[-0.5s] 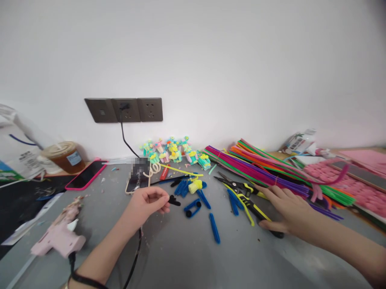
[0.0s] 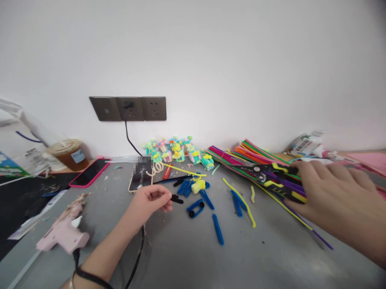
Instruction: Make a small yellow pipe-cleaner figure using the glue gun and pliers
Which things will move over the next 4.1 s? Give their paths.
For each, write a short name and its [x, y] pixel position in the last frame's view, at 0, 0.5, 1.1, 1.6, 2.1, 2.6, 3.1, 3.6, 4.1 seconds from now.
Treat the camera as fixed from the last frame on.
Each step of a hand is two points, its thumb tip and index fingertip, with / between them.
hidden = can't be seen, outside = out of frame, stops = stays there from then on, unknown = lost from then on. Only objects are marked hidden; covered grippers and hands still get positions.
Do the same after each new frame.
yellow and black pliers: [270, 177] [210, 179] [204, 193] [203, 197] [203, 197] [204, 197] [204, 198] [203, 197] [206, 194]
left hand: [175, 195]/[171, 199] [169, 188]/[166, 192] [169, 192]/[166, 196] [170, 194]/[166, 200] [170, 194]/[167, 199] [168, 192]/[165, 197] [171, 193]/[167, 198] [170, 192]/[167, 198] [164, 184]/[170, 191]
right hand: [281, 188]/[292, 178] [224, 182]/[219, 166] [214, 194]/[209, 179] [212, 198]/[207, 182] [213, 198]/[209, 184] [212, 199]/[209, 183] [212, 201]/[208, 185] [213, 200]/[208, 186] [215, 199]/[210, 184]

